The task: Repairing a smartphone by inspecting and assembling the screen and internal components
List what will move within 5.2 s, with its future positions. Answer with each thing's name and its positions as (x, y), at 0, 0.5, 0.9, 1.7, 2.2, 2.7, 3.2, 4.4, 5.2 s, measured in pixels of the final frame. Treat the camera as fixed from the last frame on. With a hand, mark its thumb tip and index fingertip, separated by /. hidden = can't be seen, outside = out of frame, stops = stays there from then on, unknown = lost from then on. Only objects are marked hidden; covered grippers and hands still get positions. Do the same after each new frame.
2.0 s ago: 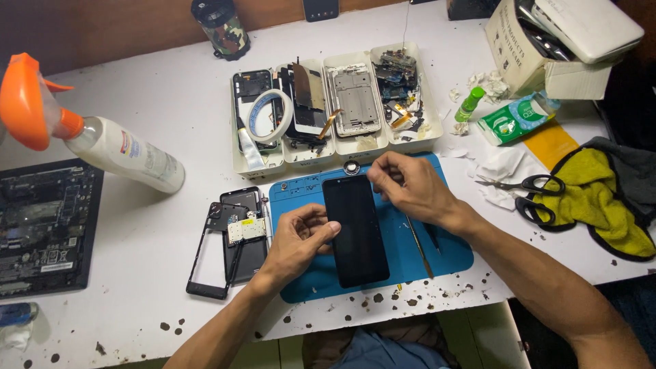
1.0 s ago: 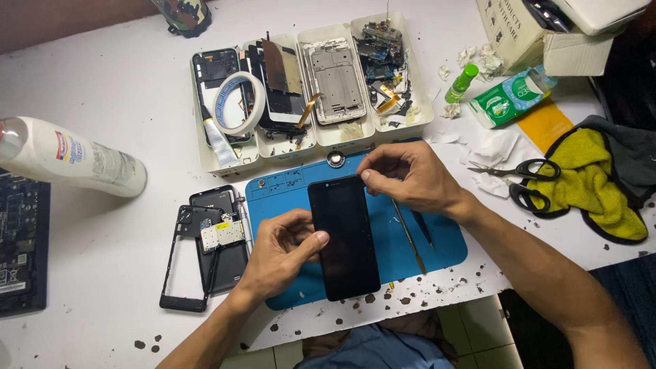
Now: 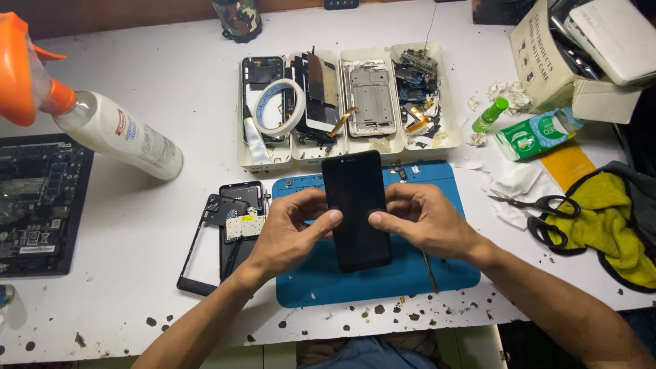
black smartphone screen assembly: (357, 211) (354, 223) (356, 228) (356, 237) (353, 248) (363, 227) (364, 219) (362, 235) (351, 221)
left hand: (341, 216)/(345, 204) (342, 226)/(346, 224) (331, 220)/(329, 191) (311, 206)/(309, 169) (338, 242)/(328, 183) (300, 189)/(305, 191) (347, 252)/(328, 166) (348, 248)/(355, 229) (332, 233)/(334, 224)
right hand: (373, 218)/(368, 210) (360, 222)/(359, 230) (367, 224)/(364, 234) (370, 225)/(360, 237) (361, 236)/(358, 251) (382, 219)/(370, 223) (378, 215)/(378, 226) (381, 206)/(383, 178) (362, 243)/(373, 249)

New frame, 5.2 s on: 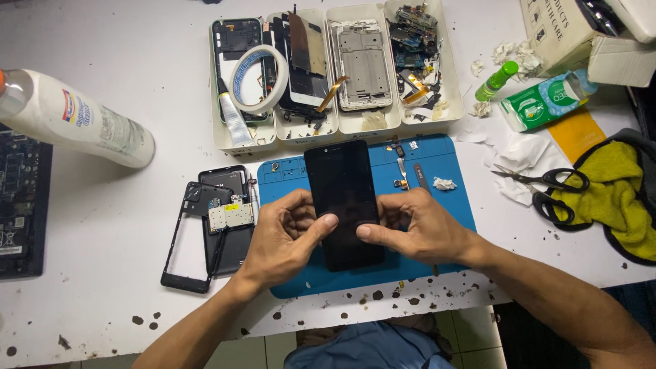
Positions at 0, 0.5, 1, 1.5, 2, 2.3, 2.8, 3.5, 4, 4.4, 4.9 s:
black smartphone screen assembly: (344, 206) (348, 205) (357, 211) (352, 214) (350, 216) (356, 210) (364, 202) (369, 195) (362, 208) (357, 217) (355, 217)
left hand: (325, 220)/(326, 209) (331, 216)/(318, 179) (338, 216)/(299, 156) (336, 210)/(311, 160) (309, 195)/(317, 166) (312, 201)/(302, 176) (311, 205)/(313, 204) (289, 187)/(289, 183) (303, 193)/(306, 187) (298, 189)/(304, 188) (283, 176)/(294, 194)
right hand: (357, 231)/(369, 236) (364, 222)/(384, 235) (364, 218)/(357, 215) (357, 221)/(350, 215) (356, 224)/(348, 218) (366, 214)/(356, 207) (379, 209)/(369, 202) (383, 201)/(376, 194) (378, 209)/(369, 207) (374, 208)/(364, 208) (371, 210)/(360, 207)

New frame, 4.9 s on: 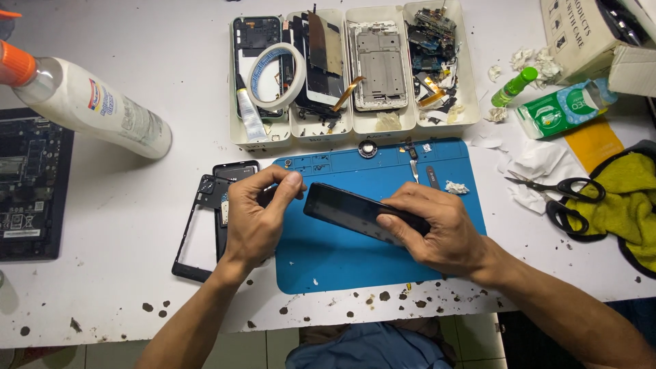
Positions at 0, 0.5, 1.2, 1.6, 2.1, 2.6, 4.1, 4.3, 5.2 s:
black smartphone screen assembly: (367, 215) (363, 215) (374, 201) (376, 197) (372, 193) (349, 200) (355, 189) (357, 187) (365, 176)
left hand: (298, 172)/(308, 190) (313, 184)/(317, 202) (292, 166)/(297, 186) (288, 164)/(297, 163) (337, 202)/(339, 189) (315, 185)/(327, 176) (325, 194)/(329, 160) (332, 203)/(328, 159) (344, 234)/(333, 160)
right hand: (384, 209)/(373, 206) (379, 215)/(370, 212) (393, 207)/(384, 202) (397, 204)/(386, 199) (390, 199)/(383, 193) (383, 215)/(371, 215) (387, 201)/(374, 194) (386, 196)/(371, 190) (395, 189)/(382, 185)

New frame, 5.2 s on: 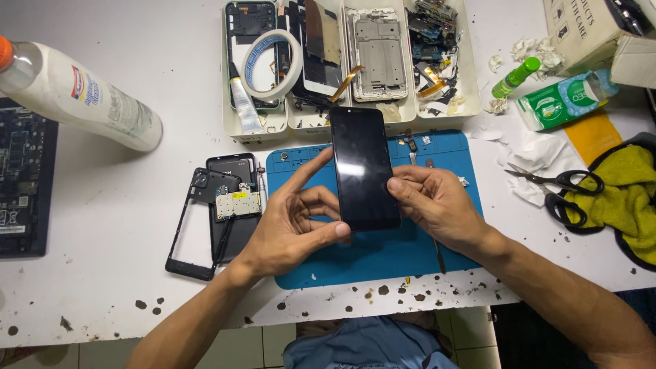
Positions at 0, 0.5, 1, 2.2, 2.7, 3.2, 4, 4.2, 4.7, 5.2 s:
black smartphone screen assembly: (365, 169) (365, 175) (355, 207) (354, 210) (362, 222) (370, 230) (352, 199) (366, 195) (371, 192) (369, 223)
left hand: (344, 229)/(332, 153) (344, 227)/(351, 193) (339, 236)/(312, 138) (343, 218)/(342, 226) (351, 227)/(348, 238) (359, 231)/(363, 232) (337, 203)/(328, 165) (329, 189)/(310, 163) (331, 190)/(320, 169) (347, 235)/(341, 199)
right hand: (394, 182)/(381, 178) (391, 190)/(380, 183) (383, 217)/(368, 208) (379, 230)/(391, 146) (388, 220)/(390, 153) (409, 166)/(401, 167) (377, 237)/(383, 236) (395, 209)/(390, 206) (401, 209)/(395, 201) (378, 270)/(385, 251)

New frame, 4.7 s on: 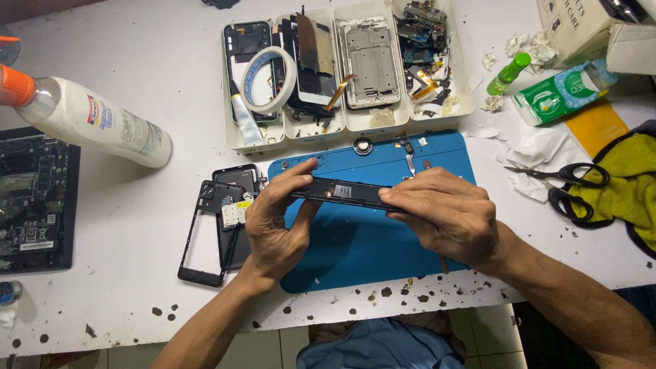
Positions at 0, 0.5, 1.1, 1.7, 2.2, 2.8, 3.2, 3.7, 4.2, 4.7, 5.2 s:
black smartphone screen assembly: (361, 195) (357, 225) (356, 229) (356, 226) (358, 213) (362, 222) (369, 233) (383, 221) (389, 217) (374, 226) (382, 232)
left hand: (324, 195)/(311, 176) (337, 237)/(333, 204) (344, 249)/(341, 211) (354, 242)/(354, 222) (343, 230)/(350, 221) (339, 250)/(342, 224) (363, 271)/(361, 243) (403, 258)/(392, 231) (359, 264)/(353, 237) (355, 261)/(351, 244) (360, 264)/(354, 247)
right hand: (390, 210)/(383, 202) (367, 270)/(370, 251) (394, 249)/(390, 209) (367, 243)/(360, 227) (377, 205)/(395, 227) (383, 200)/(383, 210) (378, 209)/(362, 191) (405, 233)/(358, 186) (398, 209)/(359, 194) (404, 184)/(395, 171) (409, 183)/(408, 182)

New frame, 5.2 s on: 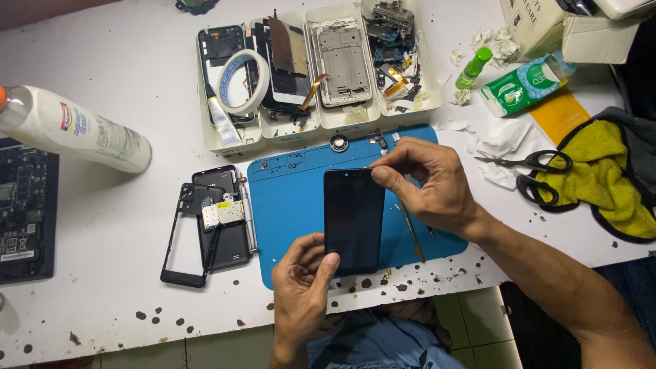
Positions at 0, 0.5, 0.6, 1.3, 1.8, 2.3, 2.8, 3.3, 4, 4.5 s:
black smartphone screen assembly: (354, 221) (354, 222) (352, 225) (355, 232) (351, 231) (345, 229) (346, 230) (347, 232) (349, 235) (343, 233)
left hand: (335, 254)/(331, 238) (336, 256)/(330, 240) (333, 257)/(328, 241) (332, 261)/(330, 243) (331, 261)/(328, 242) (323, 262)/(320, 242) stops
right hand: (374, 172)/(374, 171) (380, 159)/(377, 169) (401, 135)/(386, 144) (384, 170)/(378, 169) (376, 183)/(369, 169) (400, 142)/(389, 155) (381, 174)/(367, 168) (382, 176)/(369, 171) (381, 177)/(370, 175) (387, 155)/(383, 165)

